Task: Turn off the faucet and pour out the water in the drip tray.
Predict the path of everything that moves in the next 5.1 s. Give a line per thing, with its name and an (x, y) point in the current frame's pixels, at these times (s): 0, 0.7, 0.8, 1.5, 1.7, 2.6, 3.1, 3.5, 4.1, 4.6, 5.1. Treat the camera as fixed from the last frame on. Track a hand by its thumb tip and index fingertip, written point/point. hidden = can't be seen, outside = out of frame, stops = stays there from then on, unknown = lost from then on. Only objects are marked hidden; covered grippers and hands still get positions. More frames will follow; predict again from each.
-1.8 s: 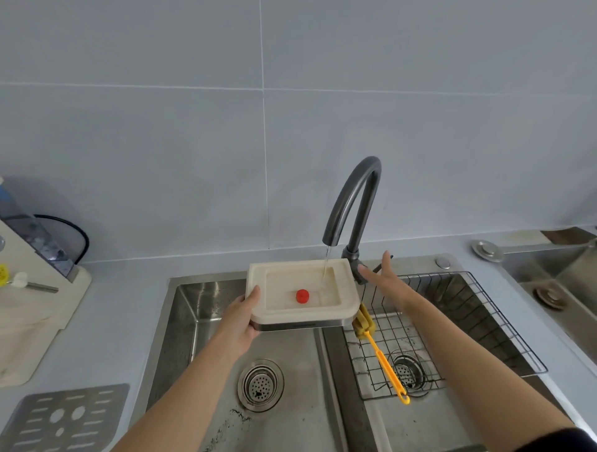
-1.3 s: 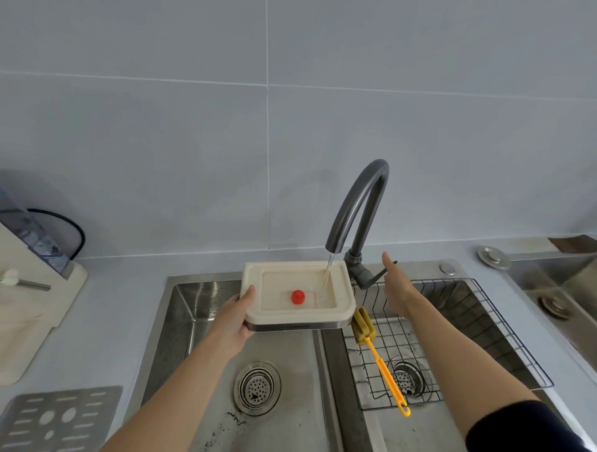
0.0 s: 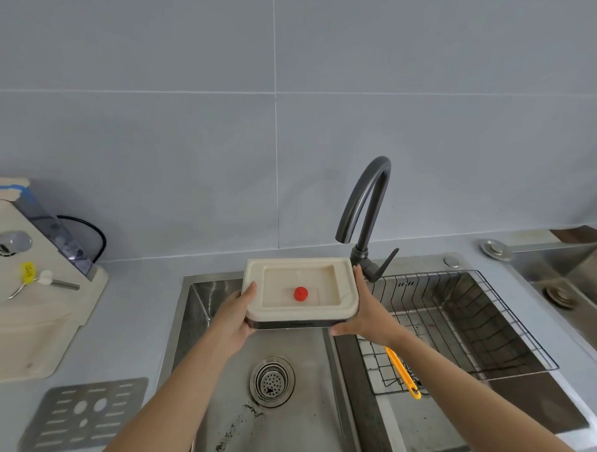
cream drip tray with red float: (300, 292) (271, 314) (270, 315) (272, 303) (277, 305) (272, 320) (272, 315) (271, 293) (270, 357) (272, 329) (273, 286)
left hand: (257, 284)/(264, 285) (241, 355)/(230, 289) (241, 351)/(227, 289) (243, 293)/(238, 294) (244, 288)/(233, 307) (248, 283)/(227, 313) (234, 286)/(231, 322) (227, 259)/(215, 286) (244, 316)/(229, 345) (239, 298)/(221, 319) (235, 281)/(225, 275)
right hand: (327, 335)/(336, 271) (299, 352)/(308, 298) (298, 354)/(304, 300) (300, 304)/(303, 313) (307, 291)/(318, 312) (305, 289)/(311, 323) (312, 276)/(318, 309) (320, 262)/(315, 301) (308, 322)/(312, 348) (314, 296)/(316, 327) (323, 261)/(322, 276)

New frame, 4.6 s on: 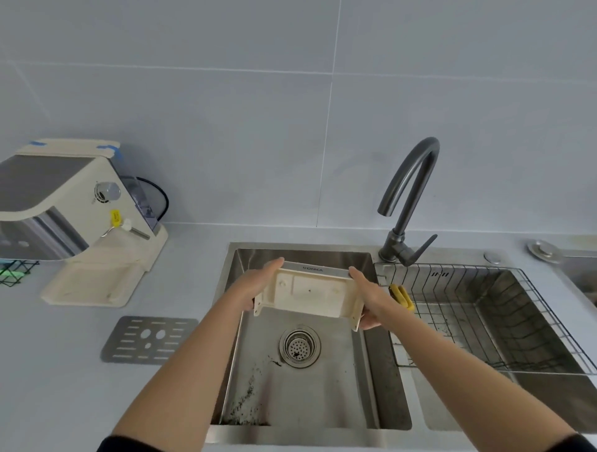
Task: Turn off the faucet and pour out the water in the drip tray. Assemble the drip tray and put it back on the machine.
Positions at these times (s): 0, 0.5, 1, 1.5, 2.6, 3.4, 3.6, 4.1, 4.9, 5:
cream drip tray with red float: (310, 290) (315, 250) (306, 256) (263, 279) (107, 391) (113, 406) stops
slotted metal drip tray grate: (150, 339) (150, 339) (150, 339) (150, 339) (150, 339) (150, 339) (150, 339) (149, 339) (136, 323) (134, 322)
left hand: (283, 258)/(265, 277) (283, 240)/(272, 237) (283, 284)/(264, 238) (215, 282)/(223, 258) (36, 407)/(70, 375) (69, 365)/(77, 347) (82, 339)/(97, 321) (104, 336)/(101, 337) (87, 320)/(87, 321) (81, 320)/(90, 318)
right hand: (350, 266)/(349, 296) (363, 233)/(359, 250) (354, 254)/(340, 250) (308, 280)/(299, 260) (149, 404)/(174, 355) (164, 364)/(197, 344) (171, 345)/(190, 327) (180, 330)/(184, 331) (165, 317)/(162, 311) (162, 316)/(161, 312)

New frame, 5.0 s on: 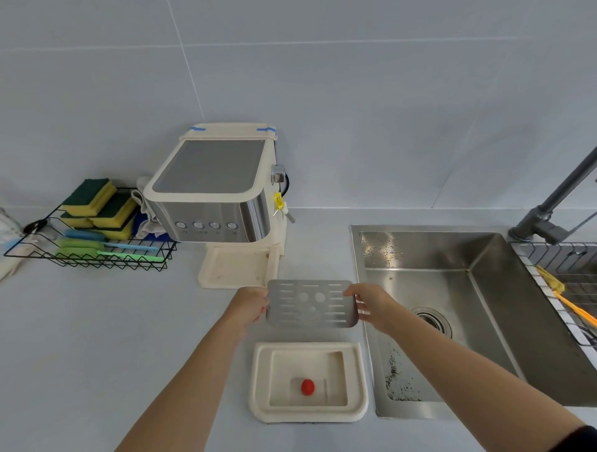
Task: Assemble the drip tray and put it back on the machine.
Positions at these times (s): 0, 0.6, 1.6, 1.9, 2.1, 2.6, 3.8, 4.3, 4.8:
cream drip tray with red float: (309, 382) (309, 382) (309, 382) (309, 382) (309, 382) (307, 381) (255, 305) (232, 287) (236, 282)
slotted metal drip tray grate: (312, 303) (310, 358) (307, 378) (307, 378) (306, 379) (305, 379) (252, 301) (227, 282) (232, 275)
left hand: (262, 301)/(273, 299) (266, 354)/(258, 344) (264, 372)/(262, 376) (267, 373)/(258, 363) (281, 392)/(253, 347) (288, 431)/(269, 362) (233, 340)/(216, 288) (205, 312)/(199, 265) (208, 301)/(204, 258)
right hand: (344, 296)/(342, 293) (344, 357)/(351, 348) (347, 380)/(359, 357) (345, 381)/(359, 353) (336, 386)/(354, 347) (327, 428)/(347, 347) (276, 331)/(285, 278) (243, 312)/(262, 263) (246, 302)/(266, 259)

